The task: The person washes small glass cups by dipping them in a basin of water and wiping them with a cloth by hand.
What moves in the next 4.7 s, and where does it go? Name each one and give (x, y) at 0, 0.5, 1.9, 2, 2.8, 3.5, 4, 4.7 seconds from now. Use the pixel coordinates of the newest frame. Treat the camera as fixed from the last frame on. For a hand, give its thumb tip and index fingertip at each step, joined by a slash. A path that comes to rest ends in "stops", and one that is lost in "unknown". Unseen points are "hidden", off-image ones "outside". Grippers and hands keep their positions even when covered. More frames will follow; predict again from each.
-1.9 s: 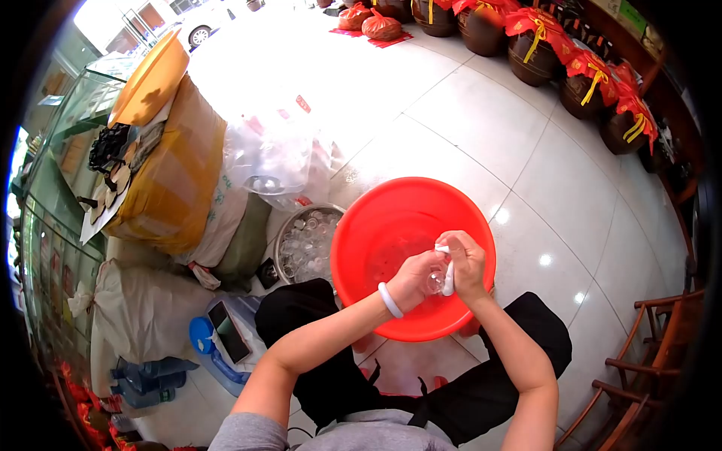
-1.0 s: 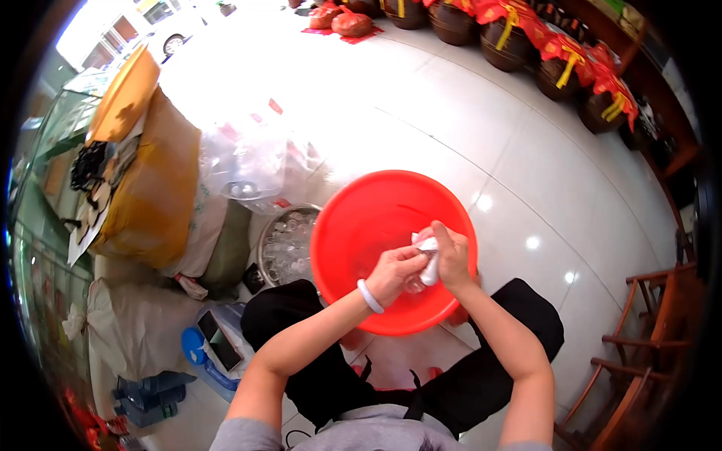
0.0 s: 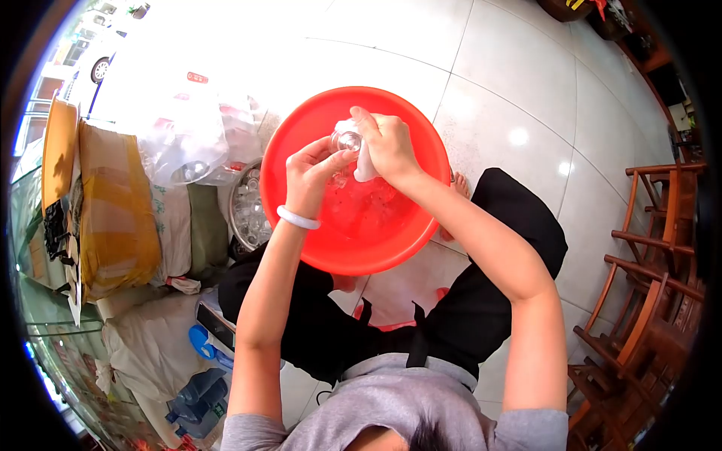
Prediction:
white cloth: (361, 156) (382, 161) (395, 156) (395, 167) (396, 163) (397, 164) stops
small clear glass cups: (346, 147) (305, 136) hidden hidden hidden hidden hidden hidden
pair of small clear glass cups: hidden hidden hidden hidden hidden hidden (345, 143) (340, 182)
left hand: (348, 153)/(350, 144) (302, 142)/(306, 128) (368, 185)/(359, 165) (368, 182)/(359, 163) (368, 170)/(366, 167) (369, 187)/(366, 173) (363, 151)/(355, 138) (342, 179)/(341, 168)
right hand: (358, 109)/(354, 137) (373, 184)/(372, 174) (402, 164)/(397, 153) (406, 172)/(398, 162) (406, 167)/(402, 158) (406, 170)/(406, 162) stops

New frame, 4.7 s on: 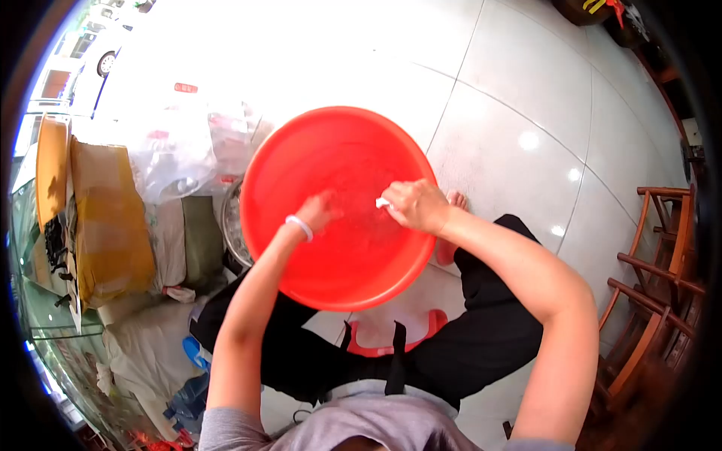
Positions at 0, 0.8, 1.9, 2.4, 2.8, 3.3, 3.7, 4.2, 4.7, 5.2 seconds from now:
white cloth: (382, 203) (377, 196) (320, 173) (307, 197) (309, 185) (325, 189) (314, 206) (309, 222) (317, 218) (331, 177)
pair of small clear glass cups: (331, 205) (308, 214) (284, 215) (304, 220) (288, 212) (299, 218) (279, 216) (284, 217) (292, 211) (296, 222)
left hand: (332, 202)/(332, 190) (290, 189)/(307, 193) (264, 181)/(290, 194) (274, 185)/(311, 197) (255, 180)/(293, 176) (276, 184)/(307, 174) (250, 183)/(282, 165) (258, 183)/(294, 166) (264, 178)/(297, 166) (268, 178)/(312, 204)
right hand: (391, 202)/(395, 199) (377, 203)/(381, 193) (305, 152)/(296, 150) (298, 214)/(302, 204) (298, 202)/(293, 174) (308, 195)/(302, 178) (300, 225)/(292, 196) (300, 241)/(290, 209) (306, 233)/(300, 208) (314, 175)/(312, 157)

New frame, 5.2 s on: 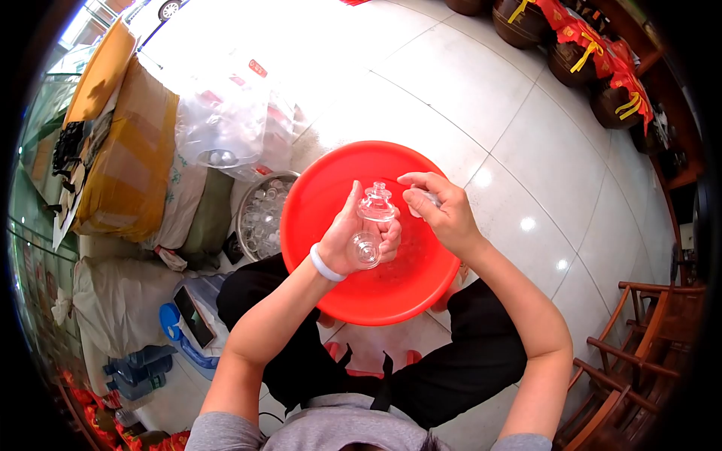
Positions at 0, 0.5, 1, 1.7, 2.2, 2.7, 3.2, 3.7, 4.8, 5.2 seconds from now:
white cloth: (422, 201) (413, 221) (425, 221) (424, 224) (417, 224) (405, 236) (415, 232) (424, 229) (424, 238) (401, 206)
pair of small clear glass cups: (370, 227) (379, 243) (386, 231) (389, 227) (375, 229) (368, 223) (373, 230) (388, 231) (387, 240) (378, 230)
left hand: (354, 182)/(394, 216) (371, 197)/(405, 245) (376, 197)/(401, 218) (374, 194)/(403, 224) (366, 188)/(392, 211) (358, 190)/(386, 207) (368, 195)/(388, 208) (380, 202)/(397, 210) (388, 205)/(410, 217) (370, 199)/(396, 216)
right hand: (412, 195)/(411, 181) (399, 210)/(390, 209) (410, 191)/(414, 211) (413, 188)/(409, 210) (405, 198)/(403, 206) (383, 250)/(376, 219) (386, 255)/(378, 234) (407, 205)/(409, 212) (400, 202)/(406, 225) (415, 206)/(404, 184)

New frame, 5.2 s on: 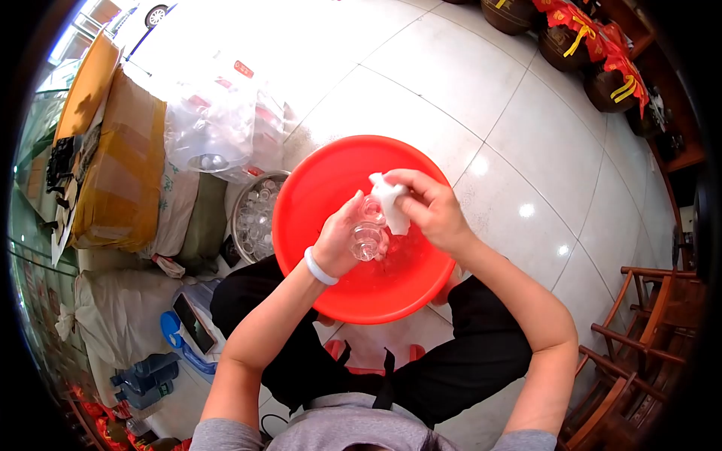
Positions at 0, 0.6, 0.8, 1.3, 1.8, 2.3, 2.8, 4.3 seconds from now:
white cloth: (390, 203) (369, 201) (368, 216) (368, 210) (385, 193) (419, 235) (411, 244) (420, 244)
pair of small clear glass cups: (369, 228) (369, 239) (379, 256) (376, 255) (350, 223) (304, 201) (257, 222) hidden
left hand: (358, 196)/(386, 213) (356, 195)/(387, 211) (367, 206)/(400, 225) (352, 195)/(395, 220) (347, 186)/(371, 202) (319, 207)/(315, 199) (263, 224)/(253, 220) (372, 243)/(372, 233)
right hand: (404, 202)/(392, 180) (381, 207)/(376, 185) (379, 221)/(372, 193) (371, 220)/(371, 204) (389, 179)/(370, 187) (422, 235)/(414, 226) (416, 243)/(409, 233) (427, 245)/(430, 241)

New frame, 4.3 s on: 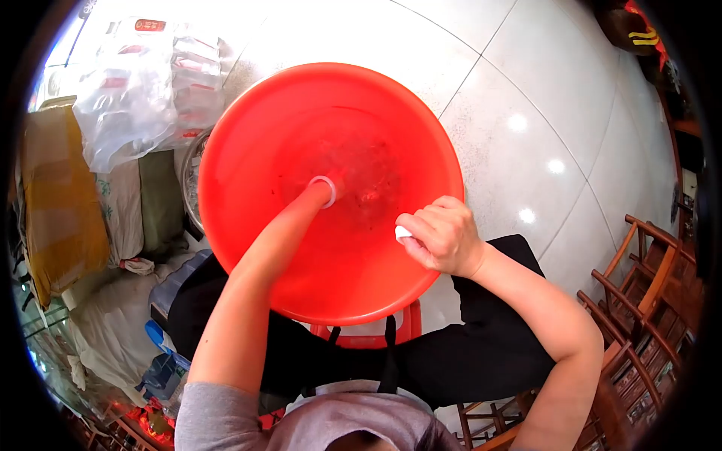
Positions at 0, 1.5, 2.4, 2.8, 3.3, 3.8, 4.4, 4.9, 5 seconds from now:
white cloth: (403, 233) (404, 231) (289, 301) (279, 239) (270, 232) (313, 224) (344, 186) (317, 184) (290, 208)
pair of small clear glass cups: hidden hidden (297, 291) (276, 287) (274, 271) (283, 221) (311, 201) (307, 215) (290, 197)
left hand: (345, 192)/(343, 177) (396, 183)/(389, 180) (274, 231)/(320, 260) (240, 222)/(311, 279) (237, 220)/(294, 290) (246, 186)/(299, 188) (277, 183)/(324, 197) (284, 182)/(321, 182) (273, 173)/(310, 170)
right hand: (414, 234)/(419, 231) (414, 233)/(415, 224) (283, 297)/(265, 251) (312, 211)/(279, 233) (293, 265)/(283, 209) (306, 271)/(328, 253) (343, 189)/(339, 188) (323, 211)/(334, 210) (297, 252)/(301, 217)

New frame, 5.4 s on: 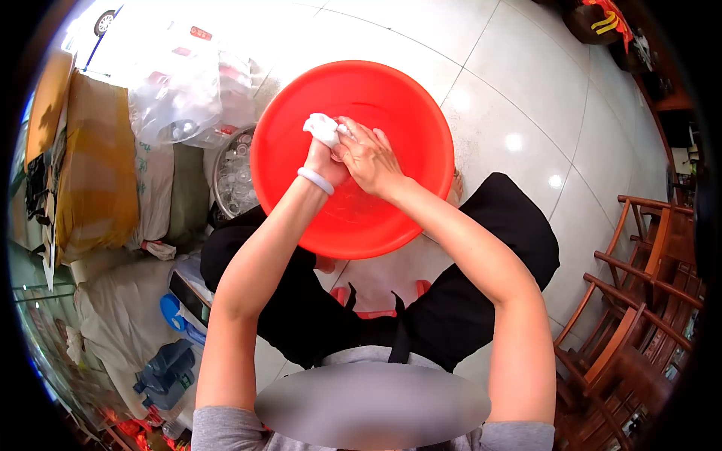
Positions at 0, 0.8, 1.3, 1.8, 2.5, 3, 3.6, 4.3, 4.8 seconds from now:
white cloth: (324, 129) (381, 194) hidden hidden (375, 151) (389, 163) hidden hidden hidden
pair of small clear glass cups: hidden hidden hidden hidden (357, 158) (368, 144) (309, 154) (307, 135) (309, 132)
left hand: (324, 119)/(349, 120) (372, 189)/(373, 192) (367, 155)/(382, 165) (366, 159)/(377, 174) (352, 145)/(366, 161) (355, 126)/(372, 157) (308, 132)/(319, 146) (309, 125)/(315, 129) (309, 117)/(316, 121)
right hand: (340, 147)/(336, 130) (380, 193)/(383, 186) (363, 149)/(368, 166) (360, 152)/(359, 168) (363, 120)/(355, 138) (371, 116)/(360, 126) (354, 168)/(355, 165) (363, 172)/(370, 160) (389, 175)/(388, 159)

